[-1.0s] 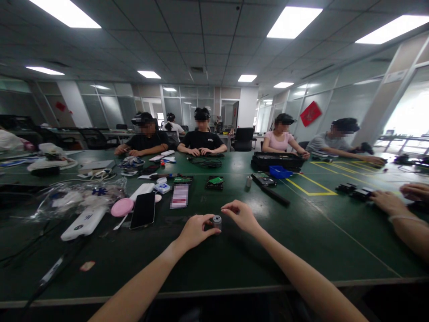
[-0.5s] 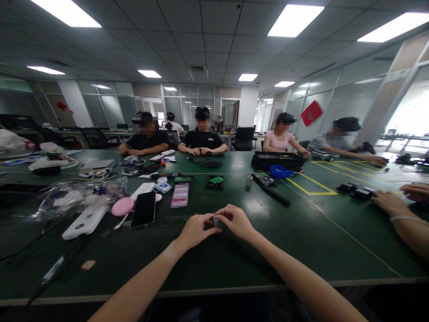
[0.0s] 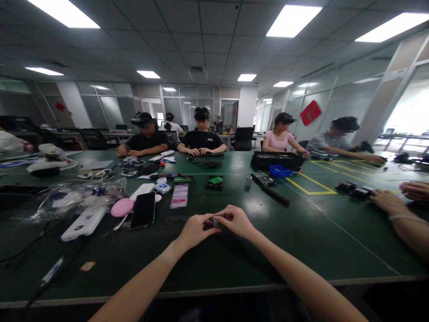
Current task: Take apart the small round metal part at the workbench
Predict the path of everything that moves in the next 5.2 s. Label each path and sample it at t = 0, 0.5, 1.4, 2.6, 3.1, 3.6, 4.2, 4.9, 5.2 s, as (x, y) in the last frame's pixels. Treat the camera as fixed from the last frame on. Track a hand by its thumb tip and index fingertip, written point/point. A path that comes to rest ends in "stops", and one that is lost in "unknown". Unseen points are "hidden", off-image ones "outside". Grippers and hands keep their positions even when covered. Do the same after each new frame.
right hand: (217, 218)/(214, 216) (219, 213)/(218, 213) (225, 220)/(224, 220) (217, 218)/(217, 219) (217, 217)/(218, 218) (224, 211)/(222, 211) (228, 228)/(226, 224) (217, 219)/(214, 218) (218, 217)/(216, 216)

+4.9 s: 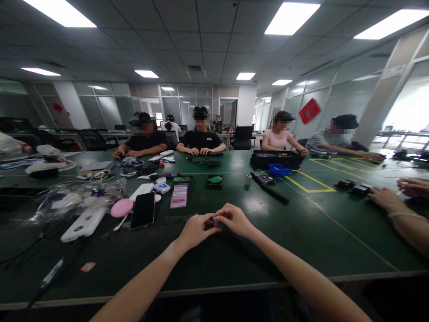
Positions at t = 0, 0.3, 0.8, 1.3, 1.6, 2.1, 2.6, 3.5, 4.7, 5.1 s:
right hand: (217, 218)/(215, 217) (218, 216)/(216, 215) (217, 217)/(216, 215) (217, 218)/(217, 217) (217, 219)/(220, 219) (226, 223)/(226, 223) (226, 224)/(227, 222) (220, 215)/(217, 215) (218, 219)/(222, 220) (218, 218)/(219, 219)

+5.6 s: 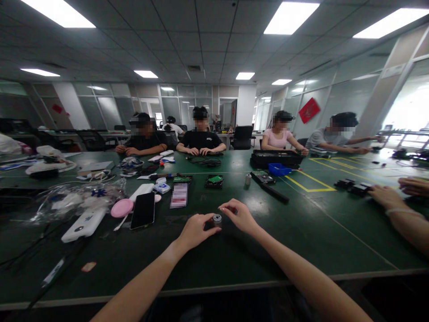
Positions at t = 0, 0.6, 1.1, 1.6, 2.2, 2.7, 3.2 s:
right hand: (223, 210)/(219, 209) (225, 224)/(223, 220) (219, 215)/(216, 214) (217, 217)/(215, 216) (217, 218)/(221, 219) (218, 216)/(218, 217) (219, 216)/(219, 217)

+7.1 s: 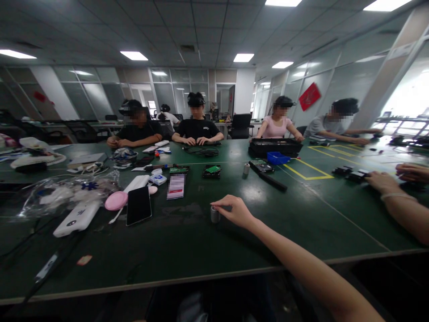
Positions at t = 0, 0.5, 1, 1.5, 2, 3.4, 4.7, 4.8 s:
right hand: (216, 209)/(210, 205) (217, 207)/(213, 203) (221, 203)/(218, 196) (222, 213)/(218, 206) (218, 204)/(215, 199) (216, 208)/(216, 203) stops

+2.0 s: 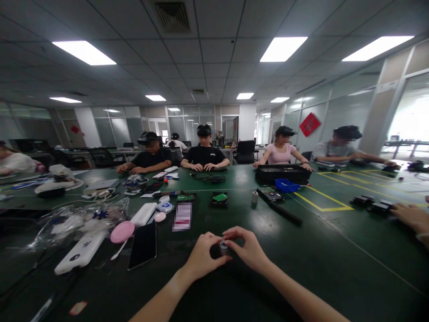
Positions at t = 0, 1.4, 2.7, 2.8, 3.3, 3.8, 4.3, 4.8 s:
left hand: (230, 259)/(227, 243) (231, 261)/(228, 244) (230, 261)/(227, 245) (231, 261)/(227, 245) (231, 260)/(225, 246) (230, 256)/(223, 235) (222, 237)/(224, 236) (215, 245)/(214, 239)
right hand: (227, 241)/(225, 235) (226, 246)/(225, 240) (229, 242)/(227, 239) (228, 244)/(226, 240) (228, 238)/(223, 231) (237, 224)/(225, 227) (232, 259)/(221, 243) (229, 262)/(220, 244)

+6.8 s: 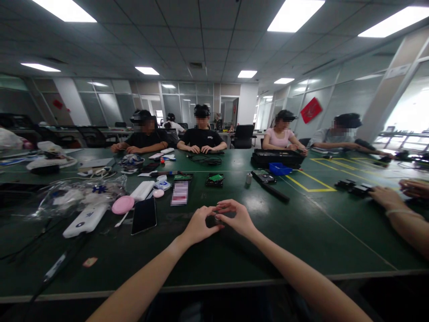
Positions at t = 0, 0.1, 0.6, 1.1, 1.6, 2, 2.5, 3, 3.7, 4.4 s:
right hand: (219, 217)/(218, 205) (220, 217)/(218, 205) (230, 214)/(227, 202) (232, 221)/(227, 208) (228, 214)/(225, 201) (222, 215)/(220, 204) (222, 212)/(221, 207) (224, 209)/(227, 208) (223, 216)/(217, 210) (223, 216)/(219, 203)

